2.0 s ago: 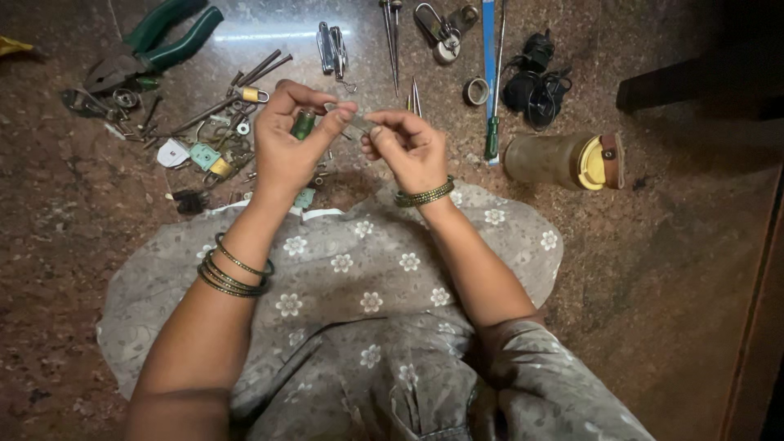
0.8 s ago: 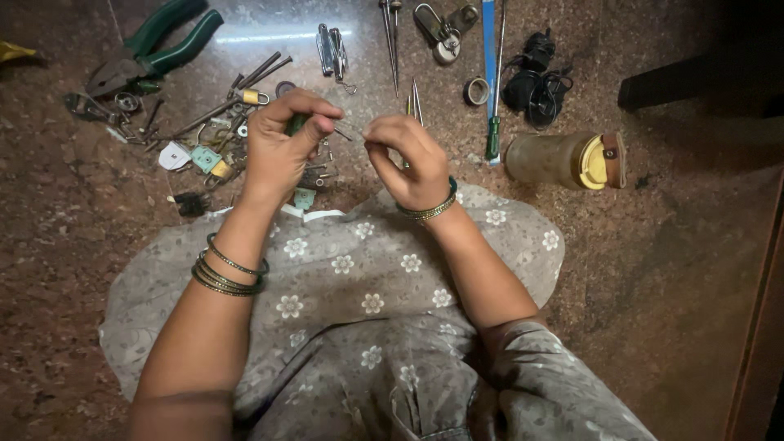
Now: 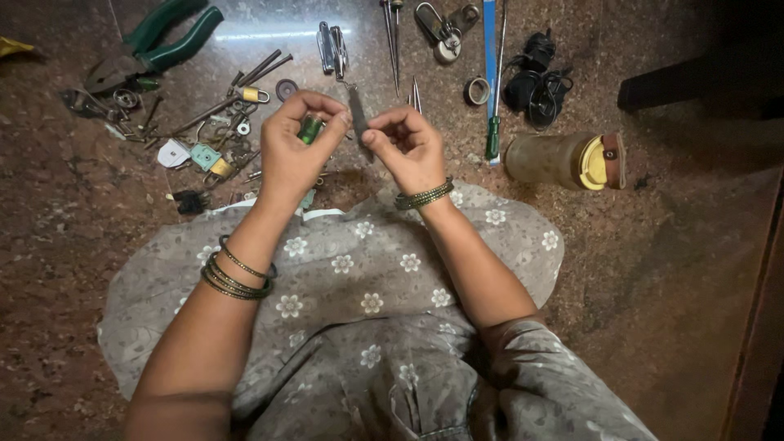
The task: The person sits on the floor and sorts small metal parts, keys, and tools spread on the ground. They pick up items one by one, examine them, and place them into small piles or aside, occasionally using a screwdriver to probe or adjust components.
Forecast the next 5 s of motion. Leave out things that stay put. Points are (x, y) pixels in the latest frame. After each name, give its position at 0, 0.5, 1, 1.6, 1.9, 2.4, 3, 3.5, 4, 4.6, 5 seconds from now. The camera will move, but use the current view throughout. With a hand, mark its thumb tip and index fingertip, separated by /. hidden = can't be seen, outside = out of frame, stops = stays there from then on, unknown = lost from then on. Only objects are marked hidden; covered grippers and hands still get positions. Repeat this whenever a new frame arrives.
flat metal nail clipper with swivel lever: (359, 120) (361, 132) (385, 123) (369, 151) (369, 153) (368, 150) (352, 128) (346, 127) (344, 123) (351, 127) (386, 134)
small green-handled screwdriver: (310, 129) (321, 130) (300, 126) (322, 145) (321, 146) (320, 142) (308, 136) (294, 131) (296, 134) (322, 158) (338, 174)
left hand: (343, 117)/(337, 112) (352, 127)/(342, 120) (328, 112)/(323, 103) (363, 145)/(369, 128) (362, 150)/(364, 127) (356, 140)/(356, 118) (346, 128)/(342, 113) (324, 117)/(321, 106) (328, 116)/(323, 109) (319, 107)/(309, 110) (354, 139)/(358, 167)
right hand: (369, 136)/(375, 124) (366, 140)/(367, 124) (391, 124)/(393, 110) (377, 155)/(370, 150) (378, 155)/(375, 146) (375, 151)/(373, 141) (382, 145)/(395, 124) (387, 154)/(393, 130) (372, 146)/(378, 129) (382, 151)/(378, 122) (408, 126)/(403, 113)

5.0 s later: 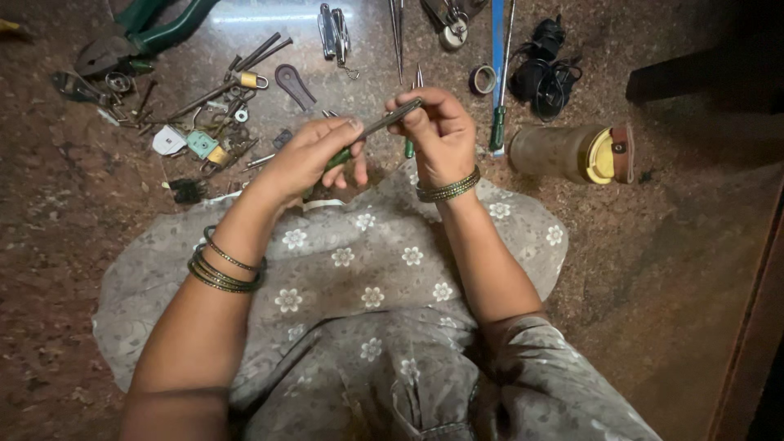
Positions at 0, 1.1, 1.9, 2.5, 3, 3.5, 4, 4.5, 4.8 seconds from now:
flat metal nail clipper with swivel lever: (388, 119) (372, 128) (373, 131) (381, 132) (369, 140) (366, 138) (373, 138) (365, 129) (362, 128)
small green-handled screwdriver: (337, 159) (326, 134) (328, 137) (322, 136) stops
left hand: (355, 123)/(358, 153) (363, 131)/(353, 118) (367, 129)/(362, 115) (356, 127)/(353, 117) (363, 143)/(350, 124) (365, 149)/(353, 132) (364, 140)/(355, 122) (357, 135)/(349, 117) (365, 137)/(353, 124)
right hand: (411, 111)/(407, 97) (380, 127)/(384, 117) (385, 122)/(388, 115) (399, 119)/(397, 106) (388, 128)/(386, 122) (378, 136)/(383, 132) (395, 120)/(390, 118) (376, 128)/(376, 121) (379, 129)/(383, 125)

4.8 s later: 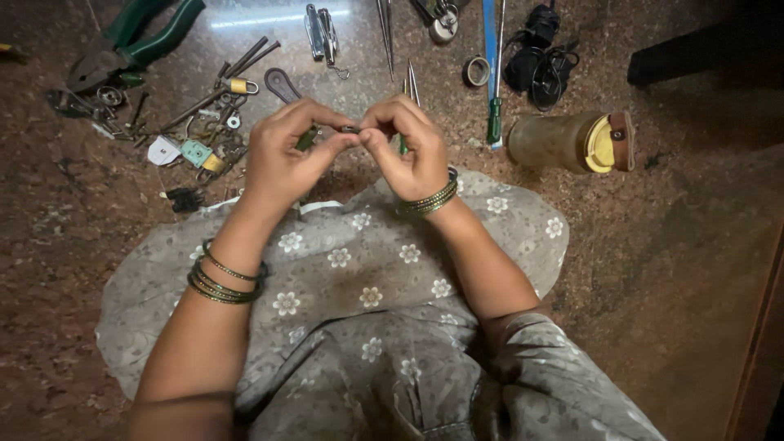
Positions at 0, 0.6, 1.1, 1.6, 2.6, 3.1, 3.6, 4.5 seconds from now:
flat metal nail clipper with swivel lever: (350, 130) (365, 121) (352, 104) (359, 106) (358, 115) (363, 114) (362, 104) (367, 105)
small green-handled screwdriver: (306, 138) (290, 128) (274, 121) (279, 123) (288, 135) (290, 132) (290, 117) (295, 118)
left hand: (354, 139)/(341, 126) (334, 120)/(320, 107) (308, 98)/(302, 90) (311, 103)/(303, 98) (331, 124)/(316, 110) (333, 122)/(320, 107) (325, 103)/(317, 95) (332, 110)/(325, 101)
right hand: (367, 129)/(372, 125) (440, 83)/(442, 78) (417, 104)/(402, 75) (413, 105)/(405, 84) (412, 137)/(455, 128) (425, 112)/(446, 94) (406, 91)/(418, 57) (362, 120)/(403, 32)

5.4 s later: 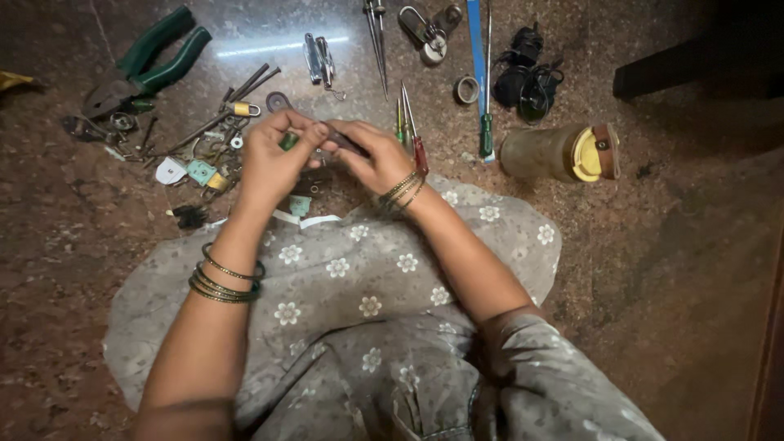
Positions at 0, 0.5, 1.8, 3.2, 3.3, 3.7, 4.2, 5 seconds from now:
flat metal nail clipper with swivel lever: (345, 141) (341, 131) (341, 149) (353, 162) (354, 161) (354, 161) (357, 172) (356, 172)
small green-handled screwdriver: (289, 141) (297, 143) (294, 154) (293, 163) (295, 162) (296, 162) (300, 163) (303, 170)
left hand: (322, 125)/(320, 130) (327, 135)/(326, 125) (320, 142)/(327, 137) (321, 152)/(324, 149) (321, 154)/(325, 151) (319, 154)/(323, 154) (328, 157)/(329, 160) (334, 161)/(334, 155)
right hand: (338, 153)/(331, 122) (351, 136)/(349, 125) (365, 157)/(365, 146) (385, 154)/(388, 148) (386, 156)/(389, 149) (386, 155)/(389, 148) (376, 158)/(382, 152) (365, 165)/(370, 156)

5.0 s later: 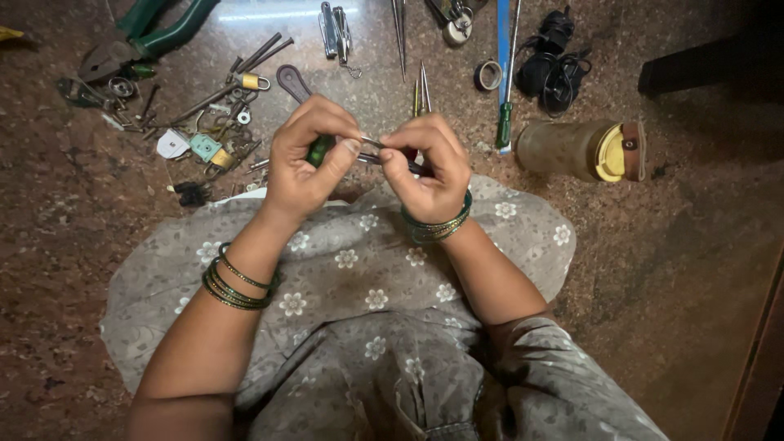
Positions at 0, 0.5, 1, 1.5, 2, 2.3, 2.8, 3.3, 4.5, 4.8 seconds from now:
flat metal nail clipper with swivel lever: (376, 157) (382, 157) (393, 153) (392, 152) (390, 156) (391, 156) (368, 121) (370, 118) (314, 115) (335, 78)
small green-handled screwdriver: (320, 151) (322, 145) (327, 142) (326, 140) (327, 141) (326, 139) (285, 101) (310, 121) hidden hidden
left hand: (353, 144)/(354, 137) (353, 137)/(354, 120) (367, 144)/(372, 120) (362, 133)/(355, 130) (360, 137)/(351, 134) (357, 135)/(350, 133) (317, 104)/(324, 81) (344, 115)/(336, 123) (221, 3)/(239, 14) (214, 3)/(232, 11)
right hand: (386, 150)/(392, 141) (403, 136)/(405, 122) (394, 129)/(378, 124) (386, 138)/(369, 135) (379, 145)/(360, 140) (385, 127)/(360, 135) (399, 104)/(341, 111) (359, 134)/(380, 78) (333, 120)/(336, 108) (354, 93)/(358, 88)

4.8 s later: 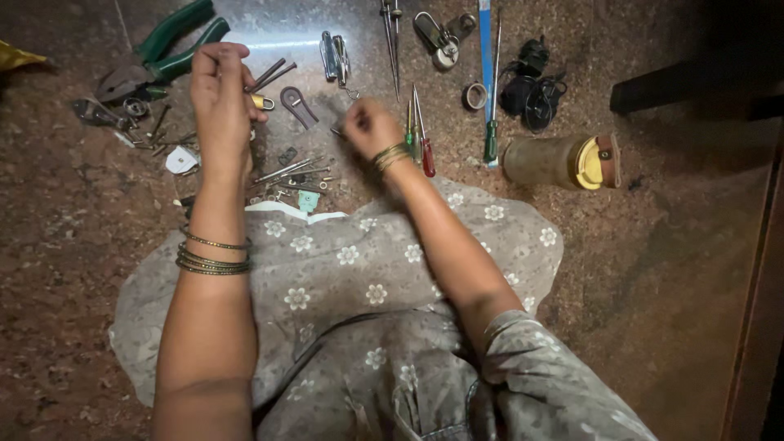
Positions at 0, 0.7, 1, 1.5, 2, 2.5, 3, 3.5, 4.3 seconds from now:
flat metal nail clipper with swivel lever: (334, 108) (365, 53) (371, 40) (367, 41) (352, 46) stops
small green-handled screwdriver: hidden hidden hidden (269, 96) (319, 110) (260, 88) (219, 69) hidden hidden
chrome nail clipper: (328, 56) (328, 56) (336, 42) (342, 39) (327, 48) stops
chrome nail clipper with chain: (342, 60) (351, 60) (350, 48) (356, 42) (342, 50) stops
short thin metal nail: (337, 134) (337, 134) (337, 134) (337, 134) (337, 134) (337, 134) (337, 140) (354, 131) (360, 136)
left hand: (229, 45)/(243, 51) (253, 50)/(264, 57) (254, 50)/(263, 54) (238, 46)/(263, 46) (301, 93)/(317, 73) (242, 68)/(229, 53) (196, 50)/(182, 47) (254, 73)/(258, 65) (356, 134)/(349, 122)
right hand: (352, 121)/(356, 116) (338, 80)/(366, 50) (335, 63)/(354, 30) (352, 63)/(378, 23) (372, 147)/(368, 128) (380, 110)/(373, 107) (355, 144)/(352, 132) (376, 123)/(374, 106) (375, 129)/(379, 124)

